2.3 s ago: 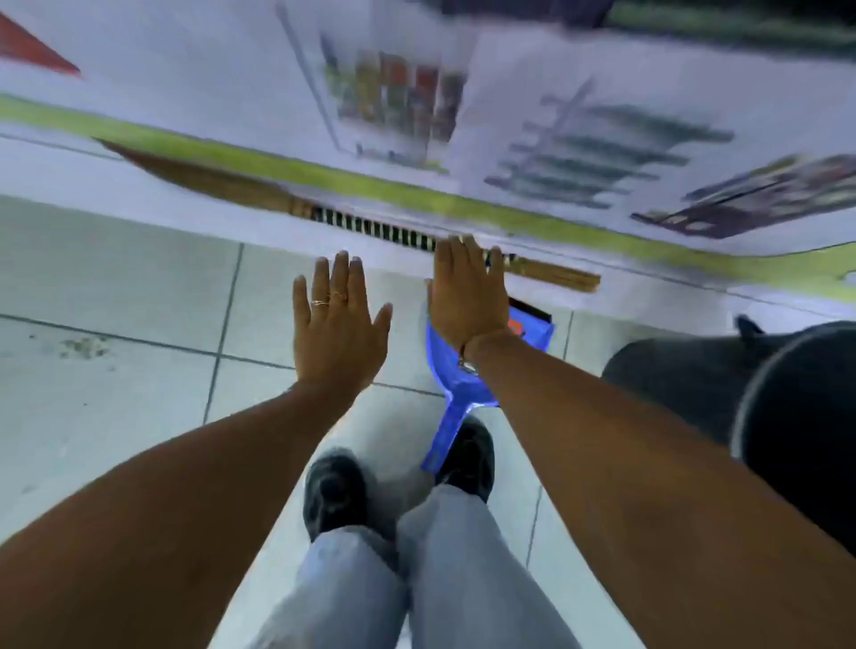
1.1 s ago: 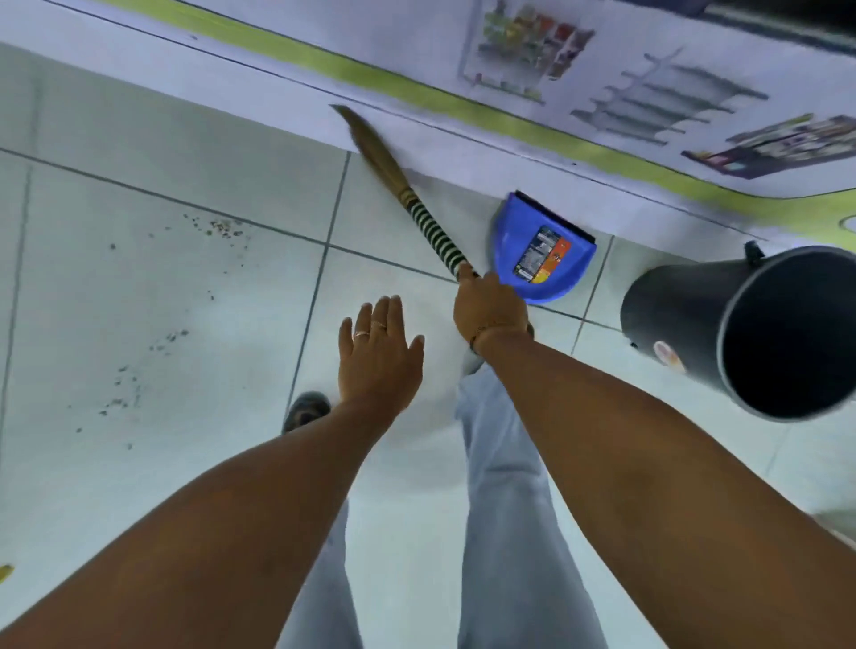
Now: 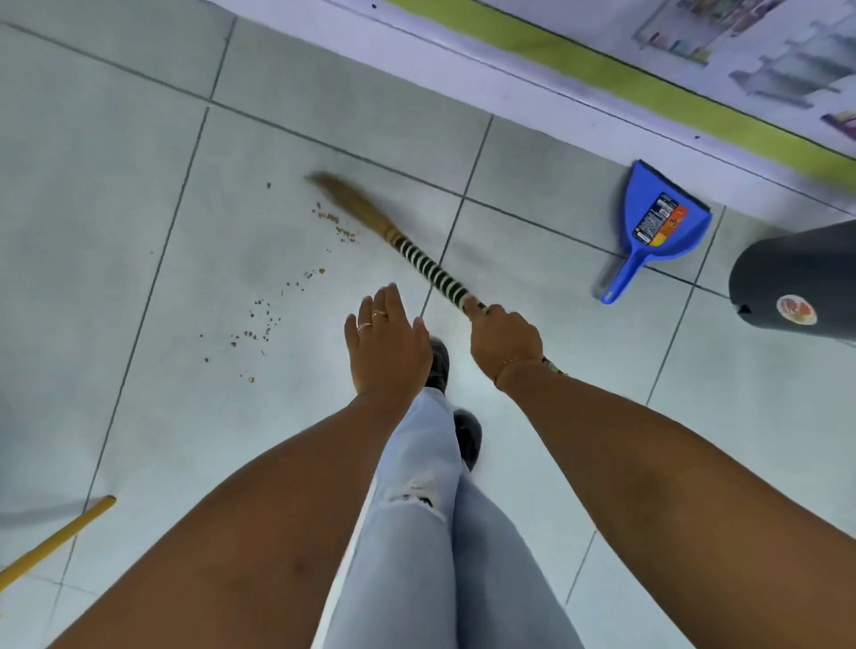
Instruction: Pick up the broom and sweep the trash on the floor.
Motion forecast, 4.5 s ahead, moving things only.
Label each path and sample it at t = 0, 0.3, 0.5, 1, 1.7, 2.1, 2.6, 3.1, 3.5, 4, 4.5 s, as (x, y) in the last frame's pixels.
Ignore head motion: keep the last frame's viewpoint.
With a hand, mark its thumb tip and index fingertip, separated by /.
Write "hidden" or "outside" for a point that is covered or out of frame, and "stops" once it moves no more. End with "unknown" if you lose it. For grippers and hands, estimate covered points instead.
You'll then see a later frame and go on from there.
straw broom with striped handle: (431, 272) (495, 309) (444, 329) (328, 342) (362, 216) (330, 221) (308, 296) (61, 441) (110, 475) (149, 437) (134, 522)
left hand: (413, 327)/(385, 292) (405, 380)/(375, 338) (375, 388)/(349, 344) (247, 380)/(226, 337) (245, 283)/(234, 238) (256, 267)/(241, 232) (207, 299)/(193, 260) outside/(3, 434) (9, 523)/(5, 482) (47, 526)/(45, 479) (64, 530)/(54, 489)
right hand: (483, 324)/(472, 291) (510, 350)/(518, 339) (460, 365)/(467, 358) (358, 383)/(368, 364) (381, 259)/(395, 253) (375, 264)/(378, 249) (373, 334)/(362, 312) (116, 481)/(128, 453) (150, 509)/(169, 499) (171, 473)/(189, 463) (190, 541)/(200, 518)

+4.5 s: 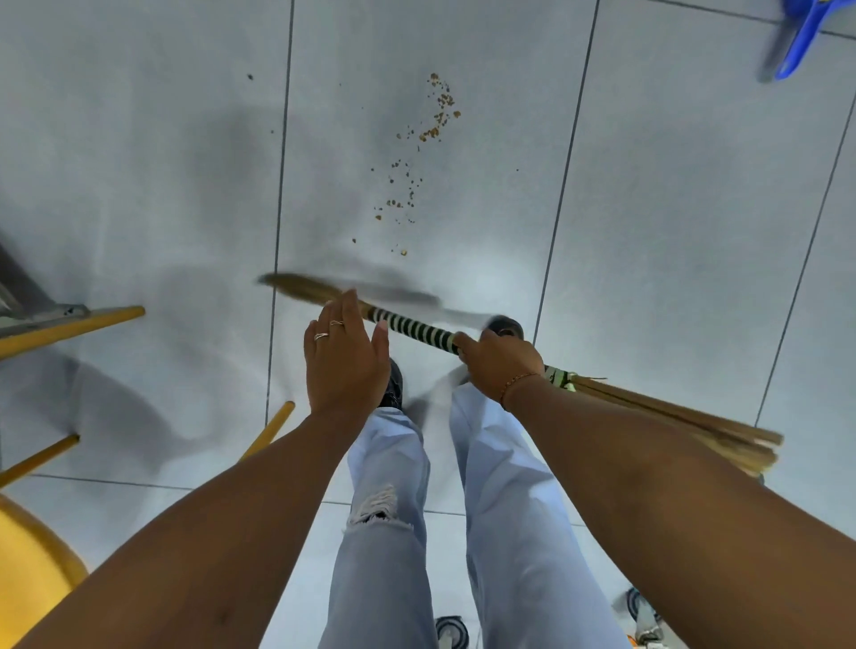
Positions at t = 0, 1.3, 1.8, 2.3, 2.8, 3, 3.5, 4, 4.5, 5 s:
straw broom with striped handle: (417, 331) (520, 298) (534, 218) (299, 120) (305, 170) (348, 198) (327, 205) (415, 213) (555, 141) (507, 184)
pile of brown crumbs: (421, 145) (421, 145) (421, 145) (421, 145) (421, 145) (421, 145) (421, 145) (421, 145) (421, 145) (438, 131)
left hand: (378, 325)/(348, 291) (501, 291)/(473, 255) (515, 236)/(487, 201) (265, 171)/(244, 152) (199, 180)/(175, 147) (234, 200)/(213, 167) (318, 199)/(295, 160) (379, 224)/(359, 186) (469, 184)/(446, 141) (475, 196)/(452, 158)
right hand: (470, 349)/(461, 335) (576, 322)/(565, 306) (588, 254)/(581, 236) (324, 182)/(328, 157) (304, 212)/(316, 212) (340, 243)/(352, 237) (342, 279)/(352, 250) (432, 267)/(434, 248) (572, 207)/(578, 189) (551, 231)/(545, 216)

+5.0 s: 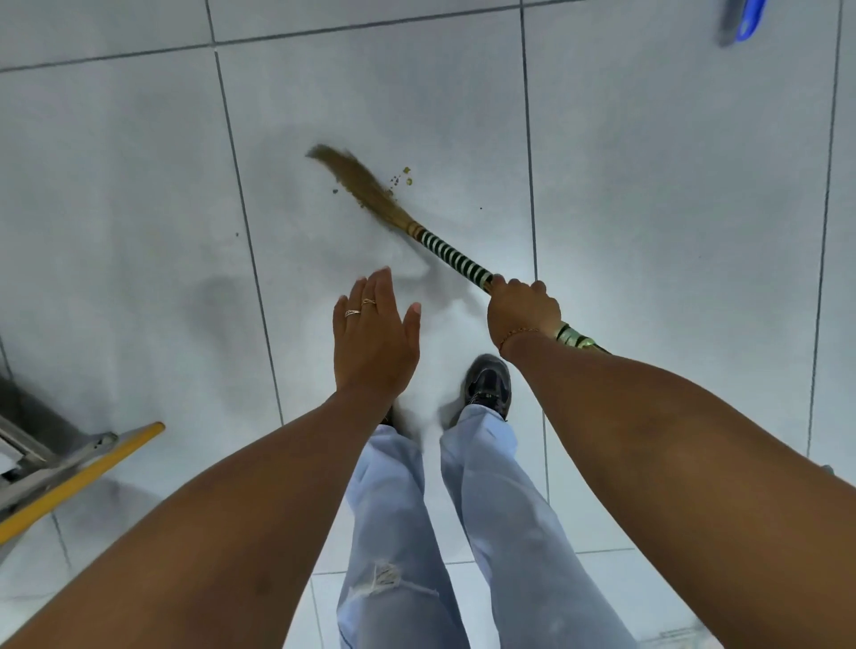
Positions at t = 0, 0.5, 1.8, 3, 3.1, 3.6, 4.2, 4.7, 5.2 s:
straw broom with striped handle: (455, 260) (514, 285) (424, 323) (349, 343) (363, 348) (491, 306) (753, 205) outside outside
pile of brown crumbs: (397, 183) (326, 208) stops
left hand: (411, 306)/(381, 270) (379, 326)/(347, 287) (326, 396)/(300, 354) (258, 379)/(230, 343) (267, 384)/(240, 348) (432, 386)/(392, 351) (670, 275)/(622, 227) outside outside
right hand: (510, 299)/(503, 280) (532, 355)/(540, 329) (429, 404)/(443, 378) (364, 407)/(375, 410) (376, 420)/(389, 422) (501, 372)/(515, 385) (748, 285)/(731, 313) outside outside

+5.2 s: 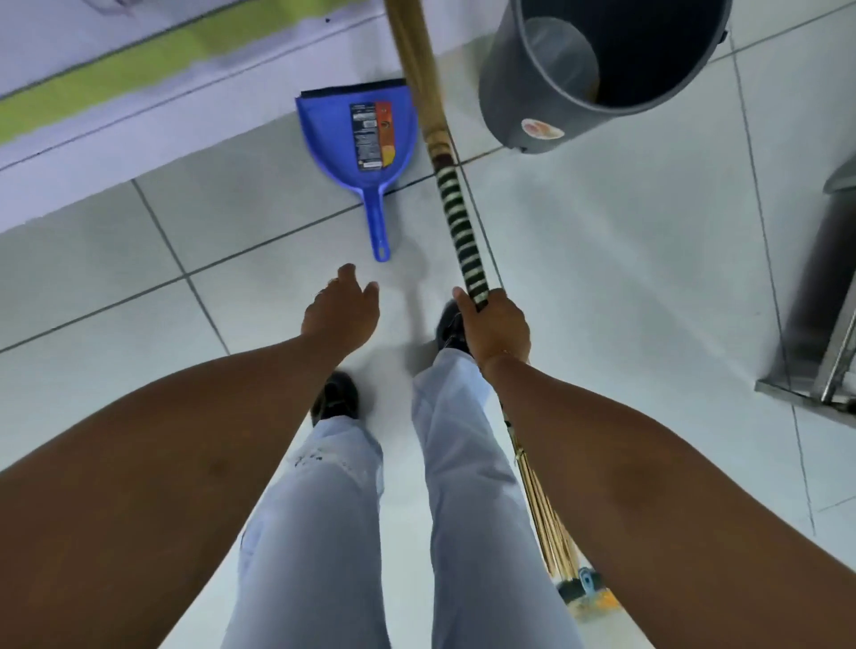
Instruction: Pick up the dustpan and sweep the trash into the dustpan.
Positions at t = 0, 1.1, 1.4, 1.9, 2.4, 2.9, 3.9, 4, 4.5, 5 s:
straw broom with striped handle: (461, 237) (441, 226) (369, 257) (276, 406) (182, 578) (72, 620) (154, 496) (160, 484) (190, 485) (187, 490)
blue plastic dustpan: (364, 139) (344, 212) (233, 261) (132, 436) (70, 620) outside (95, 569) (96, 569) (87, 558) (89, 575)
pile of brown crumbs: (86, 483) (86, 483) (86, 483) (86, 483) (86, 483) (86, 483) (86, 483) (86, 483) (85, 491) (148, 559)
left hand: (372, 286)/(351, 270) (352, 263)/(333, 268) (259, 307)/(235, 327) (160, 543)/(135, 533) outside outside (133, 624)/(104, 614) (134, 626)/(106, 615) (113, 619)/(85, 608) (128, 637)/(101, 624)
right hand: (460, 285)/(479, 307) (455, 278)/(466, 278) (383, 313)/(407, 324) (289, 469)/(323, 473) (206, 628)/(234, 616) outside/(124, 636) (175, 521)/(178, 500) (179, 512)/(187, 493) (214, 508)/(210, 487) (209, 515)/(210, 495)

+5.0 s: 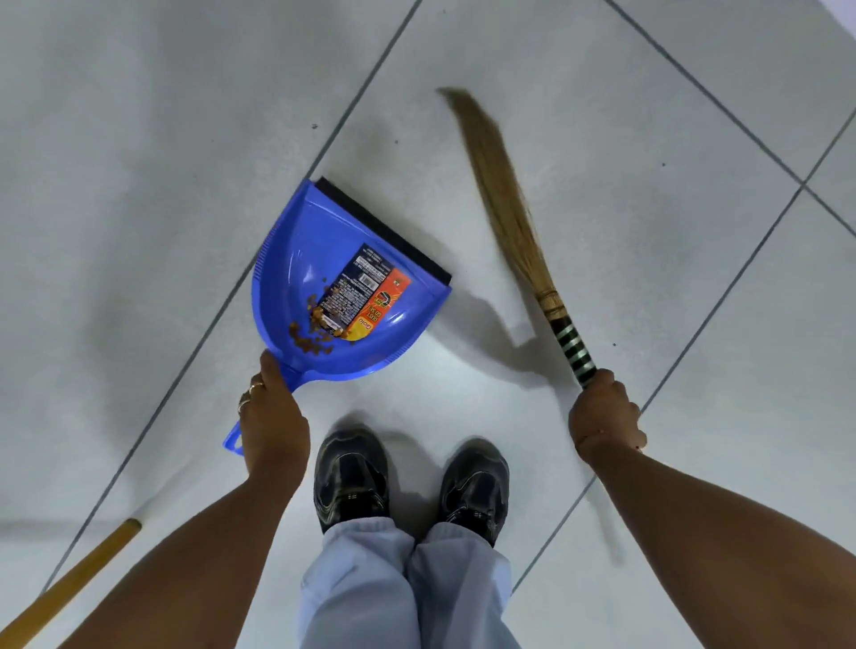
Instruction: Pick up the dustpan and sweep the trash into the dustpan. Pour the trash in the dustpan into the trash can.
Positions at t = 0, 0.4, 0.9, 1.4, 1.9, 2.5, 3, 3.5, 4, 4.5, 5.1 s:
straw broom with striped handle: (572, 348) (549, 358) (490, 297) (584, 410) outside outside outside outside outside outside outside
blue plastic dustpan: (345, 288) (321, 292) (290, 292) (309, 285) (812, 238) outside outside outside outside outside outside
pile of brown crumbs: (312, 331) (295, 334) (276, 338) (301, 343) (505, 312) outside outside outside outside hidden hidden
left hand: (279, 414)/(262, 356) (257, 415)/(236, 355) (237, 412)/(208, 356) (290, 460)/(254, 415) (724, 638)/(621, 546) outside outside outside outside outside outside
right hand: (595, 408)/(598, 385) (595, 409)/(587, 380) (531, 350)/(528, 322) (607, 500)/(605, 464) outside outside outside outside outside outside outside

